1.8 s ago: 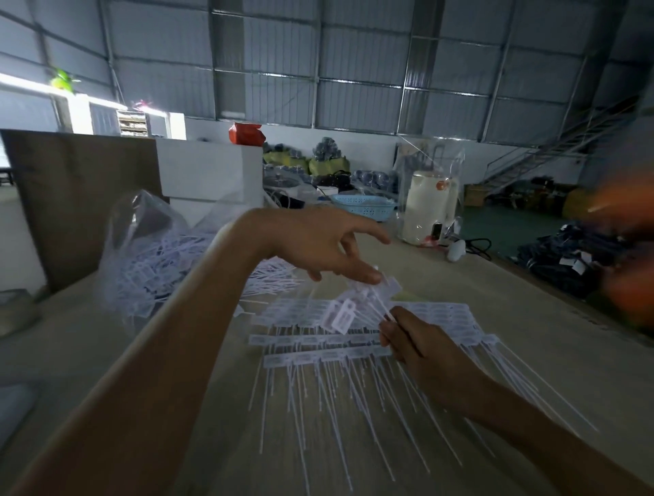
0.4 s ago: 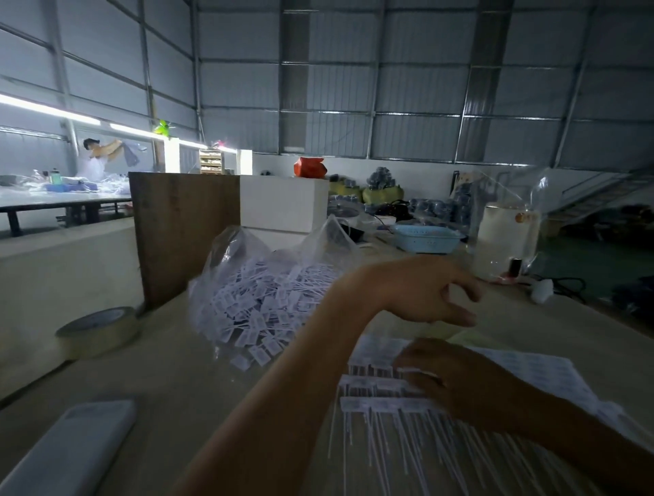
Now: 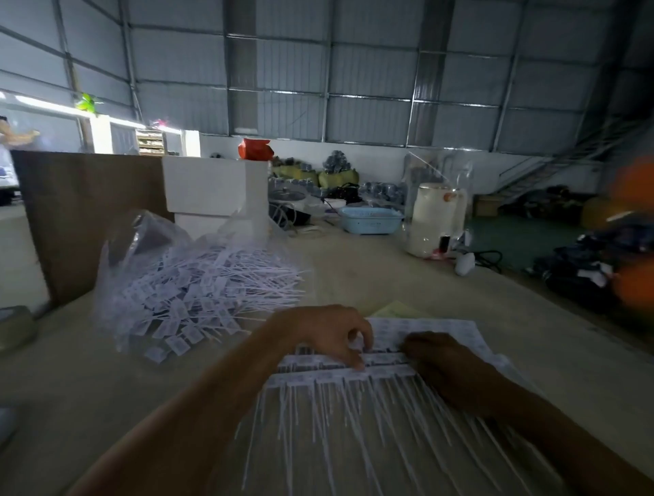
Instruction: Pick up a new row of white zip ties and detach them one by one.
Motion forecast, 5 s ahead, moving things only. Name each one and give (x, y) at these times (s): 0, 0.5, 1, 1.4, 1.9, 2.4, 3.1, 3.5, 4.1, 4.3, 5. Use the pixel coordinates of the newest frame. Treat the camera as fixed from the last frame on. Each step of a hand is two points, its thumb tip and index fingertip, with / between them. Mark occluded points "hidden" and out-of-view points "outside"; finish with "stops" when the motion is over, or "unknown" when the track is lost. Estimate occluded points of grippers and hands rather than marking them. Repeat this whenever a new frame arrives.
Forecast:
row of joined white zip ties: (332, 360) (374, 355) (359, 352) (378, 284) (354, 268) (321, 308) (359, 328) (367, 316) (344, 280) (350, 291) (363, 322)
left hand: (366, 367)/(369, 349) (380, 377)/(381, 358) (410, 349)/(405, 331) (412, 295)/(415, 285) (362, 281)/(377, 263) (355, 297)/(366, 279) (432, 313)/(420, 301) (433, 298)/(425, 284) (405, 262)/(399, 252) (414, 284)/(407, 269) (428, 310)/(416, 303)
right hand: (407, 359)/(401, 341) (411, 364)/(401, 352) (433, 325)/(431, 329) (470, 293)/(469, 319) (480, 294)/(477, 302) (451, 315)/(449, 323) (453, 290)/(441, 299) (456, 288)/(439, 294) (447, 371)/(440, 353) (455, 322)/(443, 331) (452, 309)/(444, 313)

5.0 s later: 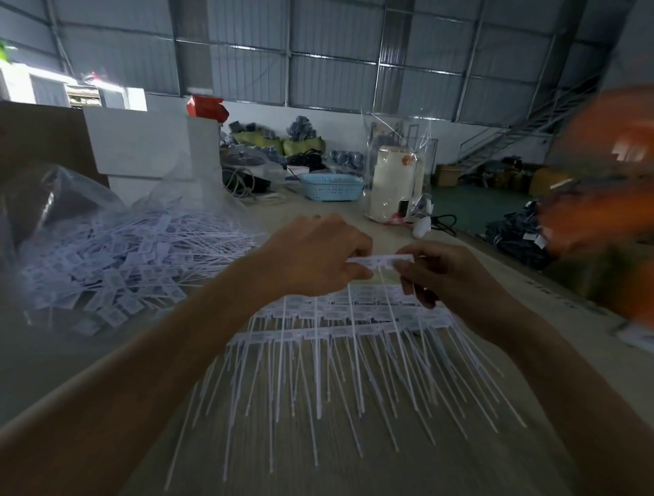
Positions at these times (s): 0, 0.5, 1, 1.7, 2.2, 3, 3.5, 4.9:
row of joined white zip ties: (317, 284) (316, 284) (317, 283) (289, 303) (312, 283) (309, 279) (306, 272) (306, 273)
bunch of detached white zip ties: hidden hidden hidden (470, 211) (401, 266) (409, 259) (406, 253) (396, 244)
left hand: (375, 266)/(365, 260) (367, 250)/(364, 263) (377, 261)/(364, 259) (370, 303)/(358, 289) (382, 283)/(362, 262) (364, 274)/(350, 256) (361, 258)/(363, 251) (363, 265)/(360, 260)
right hand: (397, 264)/(391, 269) (398, 256)/(389, 251) (399, 252)/(396, 248) (471, 210)/(465, 207) (394, 250)/(376, 266) (399, 244)/(389, 261) (389, 254)/(381, 257) (389, 255)/(383, 233)

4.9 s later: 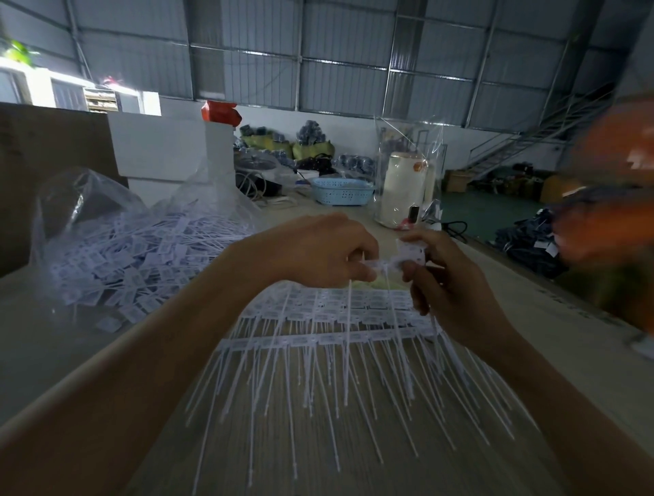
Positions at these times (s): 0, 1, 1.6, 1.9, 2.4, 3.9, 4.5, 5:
row of joined white zip ties: (322, 278) (311, 279) (328, 274) (329, 282) (340, 268) (335, 261) (323, 271) (333, 274)
bunch of detached white zip ties: (412, 252) (491, 229) (422, 235) (423, 235) (420, 236) (424, 233) (405, 249) (432, 229)
left hand: (378, 271)/(375, 266) (367, 297)/(379, 286) (397, 274)/(392, 255) (399, 284)/(389, 248) (379, 274)/(388, 246) (389, 262)/(399, 245) (379, 270)/(390, 261) (406, 284)/(416, 238)
right hand: (405, 262)/(399, 240) (486, 231)/(485, 231) (422, 242)/(393, 264) (409, 244)/(410, 283) (406, 251)/(409, 284) (413, 248)/(402, 281) (393, 268)/(404, 299) (417, 240)/(407, 279)

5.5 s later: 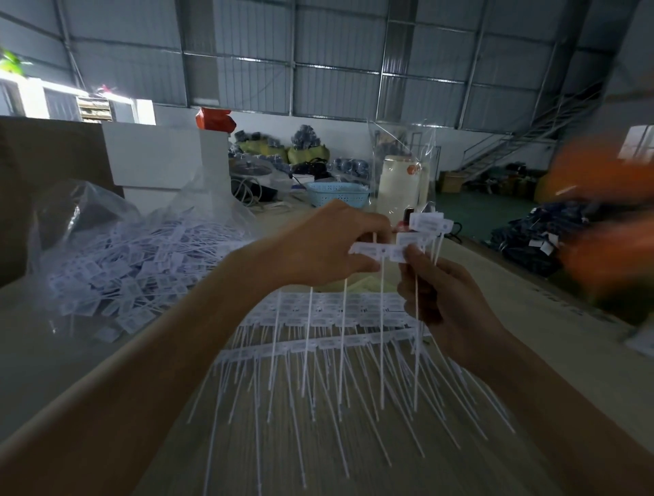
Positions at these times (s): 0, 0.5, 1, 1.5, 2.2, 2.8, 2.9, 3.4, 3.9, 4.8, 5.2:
row of joined white zip ties: (332, 266) (326, 267) (326, 267) (324, 276) (309, 329) (265, 313) (260, 316) (281, 311) (270, 316) (269, 304) (271, 321)
bunch of detached white zip ties: (427, 228) (420, 226) (421, 227) (412, 235) (393, 248) (412, 239) (449, 222) (380, 256) (364, 258) (365, 256) (374, 254)
left hand: (381, 268)/(387, 247) (383, 250)/(383, 252) (377, 247)/(369, 262) (377, 261)/(380, 249) (367, 332)/(350, 280) (295, 314)/(314, 300) (280, 308)/(299, 291) (320, 303)/(319, 280) (317, 308)/(317, 293) (310, 294)/(307, 277) (313, 294)/(317, 295)
right hand: (408, 248)/(407, 277) (406, 251)/(404, 279) (406, 253)/(390, 262) (401, 253)/(403, 278) (390, 263)/(413, 289) (404, 261)/(401, 270) (435, 243)/(420, 255) (367, 285)/(368, 307) (346, 302)/(347, 310) (353, 290)/(344, 322) (356, 293)/(351, 313)

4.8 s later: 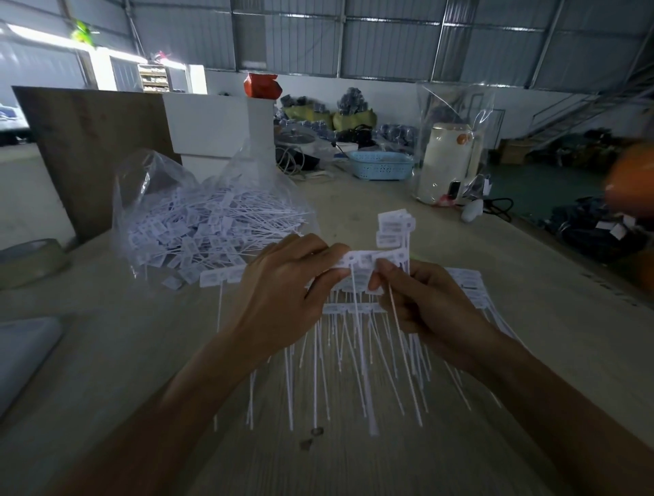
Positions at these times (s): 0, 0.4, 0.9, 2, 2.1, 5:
row of joined white zip ties: (305, 268) (306, 283) (306, 278) (295, 251) (295, 251) (320, 282)
bunch of detached white zip ties: (395, 230) (404, 229) (414, 240) (427, 225) (439, 219) (406, 281)
left hand: (341, 262)/(340, 246) (344, 262)/(348, 264) (338, 254)/(347, 270) (311, 242)/(322, 206) (311, 243)/(322, 206) (328, 263)/(339, 245)
right hand: (382, 261)/(370, 290) (384, 264)/(378, 282) (403, 257)/(400, 276) (404, 252)/(389, 262) (407, 250)/(393, 252) (413, 283)/(399, 268)

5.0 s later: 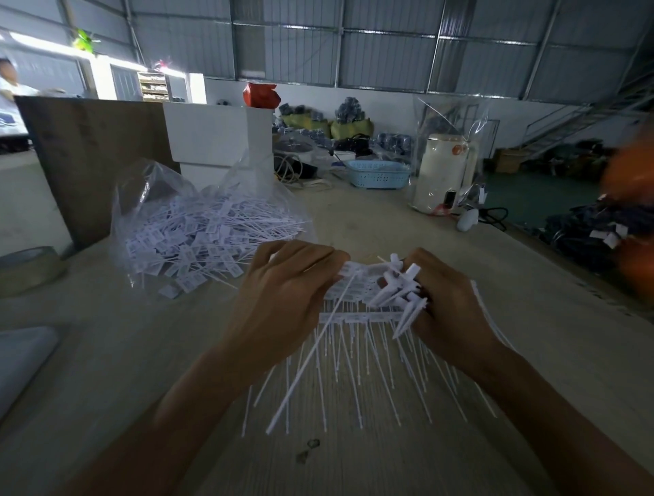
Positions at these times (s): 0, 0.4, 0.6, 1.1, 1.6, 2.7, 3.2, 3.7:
row of joined white zip ties: (317, 291) (327, 295) (330, 295) (326, 287) (323, 289) (334, 290) (333, 289) (319, 286)
bunch of detached white zip ties: (402, 291) (400, 288) (408, 271) (416, 260) (396, 271) (415, 261) (414, 262) (401, 265)
left hand: (325, 273)/(336, 255) (333, 281)/(347, 267) (334, 286)/(349, 276) (343, 282)/(341, 262) (351, 287)/(344, 266) (334, 280)/(343, 272) (339, 277)/(347, 274) (342, 273)/(354, 269)
right hand: (409, 293)/(395, 278) (407, 288)/(406, 291) (414, 272)/(407, 279) (407, 279)/(401, 278) (372, 289)/(366, 290) (385, 276)/(411, 307) (380, 276)/(390, 309) (383, 280)/(380, 257)

